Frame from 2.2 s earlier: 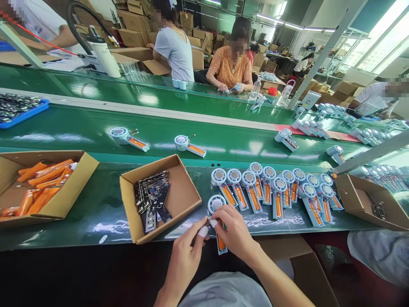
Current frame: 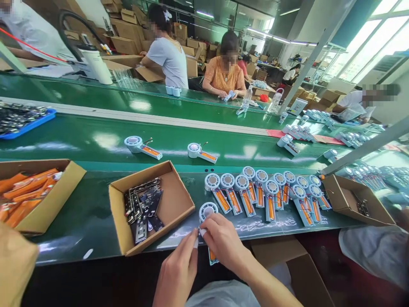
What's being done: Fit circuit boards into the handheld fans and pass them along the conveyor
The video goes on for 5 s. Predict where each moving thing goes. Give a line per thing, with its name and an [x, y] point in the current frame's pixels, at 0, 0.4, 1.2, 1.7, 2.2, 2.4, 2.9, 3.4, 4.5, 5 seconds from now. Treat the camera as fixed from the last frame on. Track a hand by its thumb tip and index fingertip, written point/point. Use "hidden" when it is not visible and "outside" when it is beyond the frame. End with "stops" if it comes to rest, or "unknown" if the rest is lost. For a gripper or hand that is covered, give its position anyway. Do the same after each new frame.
light blue handheld fan with orange battery: [209, 220] [213, 225] [214, 231] [212, 231] [210, 233] [207, 236] [210, 230] [209, 224] [204, 220] [211, 226]
black circuit board: [199, 233] [203, 236] [226, 267] [235, 253] [217, 260] [214, 251] [218, 241] [221, 239] [206, 233] [214, 242]
left hand: [194, 244]/[202, 230] [198, 235]/[205, 230] [213, 229]/[216, 224] [216, 232]/[214, 224] [211, 230]/[211, 224] [206, 230]/[212, 224] [211, 232]/[210, 223] [205, 224]/[204, 217] [209, 225]/[203, 214] [207, 229]/[209, 222]
right hand: [206, 229]/[200, 232] [207, 228]/[199, 232] [209, 248]/[213, 241] [222, 234]/[224, 226] [215, 267]/[215, 256] [206, 250]/[217, 266] [217, 238]/[215, 249] [217, 242]/[214, 222] [218, 247]/[208, 221] [215, 249]/[218, 222]

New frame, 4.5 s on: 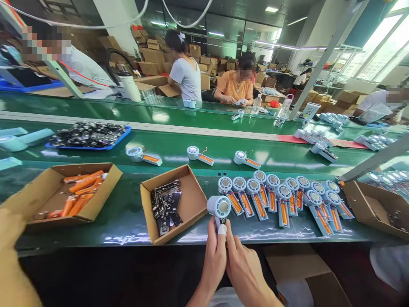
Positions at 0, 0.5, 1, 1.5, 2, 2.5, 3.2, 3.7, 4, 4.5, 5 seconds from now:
light blue handheld fan with orange battery: [220, 218] [226, 224] [222, 214] [217, 216] stops
black circuit board: [224, 227] [231, 236] [228, 228] [217, 223] stops
light blue handheld fan with orange battery: [230, 194] [230, 194] [230, 194] [234, 199] [242, 217] [239, 212] [241, 213] [240, 215] [240, 217] stops
black circuit board: hidden hidden hidden [177, 187] [234, 234] [219, 231] [228, 224] [217, 230] [230, 230] stops
left hand: [223, 226]/[217, 216] [222, 231]/[223, 225] [178, 199]/[182, 198] [170, 193]/[175, 195] [236, 241]/[238, 236] [223, 235]/[223, 229] [237, 219]/[237, 222] [233, 223]/[228, 226] [227, 233]/[228, 231] [230, 231]/[233, 241] [226, 236]/[235, 233]
right hand: [233, 249]/[223, 223] [230, 251]/[232, 224] [229, 218]/[227, 209] [238, 204]/[233, 205] [257, 219]/[249, 213] [239, 220]/[234, 221] [244, 231]/[237, 220] [241, 227]/[231, 225] [241, 227]/[233, 228] [239, 227]/[236, 233] [239, 227]/[234, 228]

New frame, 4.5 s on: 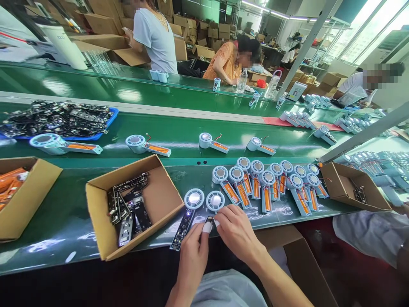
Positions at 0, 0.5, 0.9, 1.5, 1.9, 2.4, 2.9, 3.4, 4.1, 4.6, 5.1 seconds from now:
light blue handheld fan with orange battery: [218, 211] [218, 211] [218, 211] [218, 211] [217, 218] [215, 218] [215, 218] [215, 218] [215, 218] [215, 218] [214, 222]
black circuit board: [210, 221] [211, 223] [212, 223] [202, 225] [202, 226] [205, 221] [205, 225] [205, 227] [206, 224] [205, 225] [201, 231]
left hand: [208, 225]/[213, 233] [205, 230]/[215, 225] [204, 230]/[216, 230] [197, 234]/[205, 214] [195, 239]/[213, 222] [204, 227]/[209, 228] [202, 230]/[207, 218] [203, 232]/[209, 220] [201, 230]/[212, 223] [197, 233]/[208, 212] [190, 243]/[213, 226]
right hand: [219, 218]/[216, 225] [219, 218]/[213, 220] [218, 220]/[211, 221] [232, 217]/[223, 213] [211, 215]/[210, 213] [214, 225]/[203, 226] [216, 218]/[213, 226] [217, 217]/[215, 226] [215, 220]/[206, 220] [228, 229]/[219, 220] [217, 219]/[206, 214]

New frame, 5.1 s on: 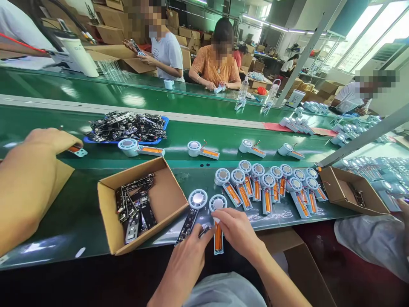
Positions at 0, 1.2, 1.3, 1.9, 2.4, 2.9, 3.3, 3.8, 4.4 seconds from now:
black circuit board: [204, 231] [209, 228] [208, 226] [208, 224] [212, 223] [238, 243] [240, 240] [242, 216] [221, 227]
left hand: [193, 243]/[215, 227] [202, 234]/[208, 225] [203, 236]/[210, 224] [201, 229]/[214, 223] [206, 231]/[216, 221] [229, 229]/[229, 223] [226, 228]/[224, 213] [217, 220]/[215, 211] [214, 223]/[219, 211]
right hand: [219, 219]/[209, 214] [217, 223]/[210, 225] [217, 223]/[210, 228] [214, 222]/[205, 223] [216, 223]/[211, 220] [223, 230]/[225, 229] [232, 217]/[231, 217] [237, 220]/[231, 209] [218, 228]/[231, 246]

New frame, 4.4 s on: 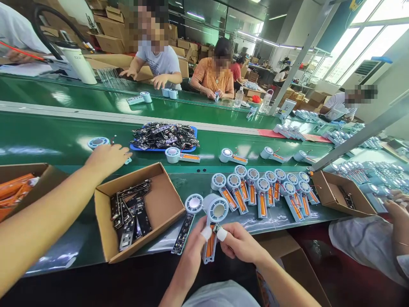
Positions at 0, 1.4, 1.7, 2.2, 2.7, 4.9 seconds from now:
light blue handheld fan with orange battery: [189, 219] [189, 219] [189, 219] [189, 219] [189, 219] [245, 134]
light blue handheld fan with orange battery: [213, 224] [213, 215] [215, 216] [213, 215] [214, 215] [253, 133]
right hand: [215, 231]/[227, 249] [224, 238]/[219, 218] [225, 240]/[220, 219] [224, 236]/[220, 214] [223, 244]/[216, 216] [240, 139]/[243, 135]

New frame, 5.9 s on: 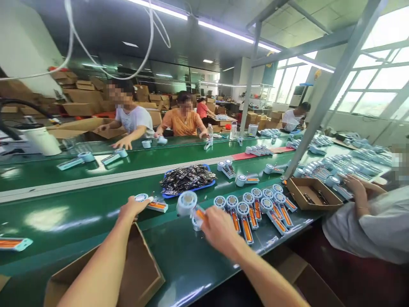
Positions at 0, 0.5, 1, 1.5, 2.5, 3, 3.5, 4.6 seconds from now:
light blue handheld fan with orange battery: [194, 211] [200, 240] [207, 236] [204, 238] stops
light blue handheld fan with orange battery: [149, 203] [181, 228] [192, 252] [188, 252] [184, 256] [183, 257] [185, 263] [190, 260]
black circuit board: hidden hidden hidden hidden [174, 306] [176, 297] [173, 291] [171, 294]
left hand: [155, 195]/[145, 195] [178, 223]/[176, 213] [188, 247]/[182, 236] [119, 291]/[118, 299] [177, 295]/[180, 293] [185, 290]/[187, 303] [176, 294]/[182, 285] [173, 290]/[180, 289]
right hand: [205, 220]/[208, 219] [211, 252]/[209, 250] [214, 245]/[213, 242] [209, 262]/[203, 256] [196, 263]/[185, 268] [192, 270]/[183, 278] [192, 278]/[180, 284] [193, 276]/[182, 281]

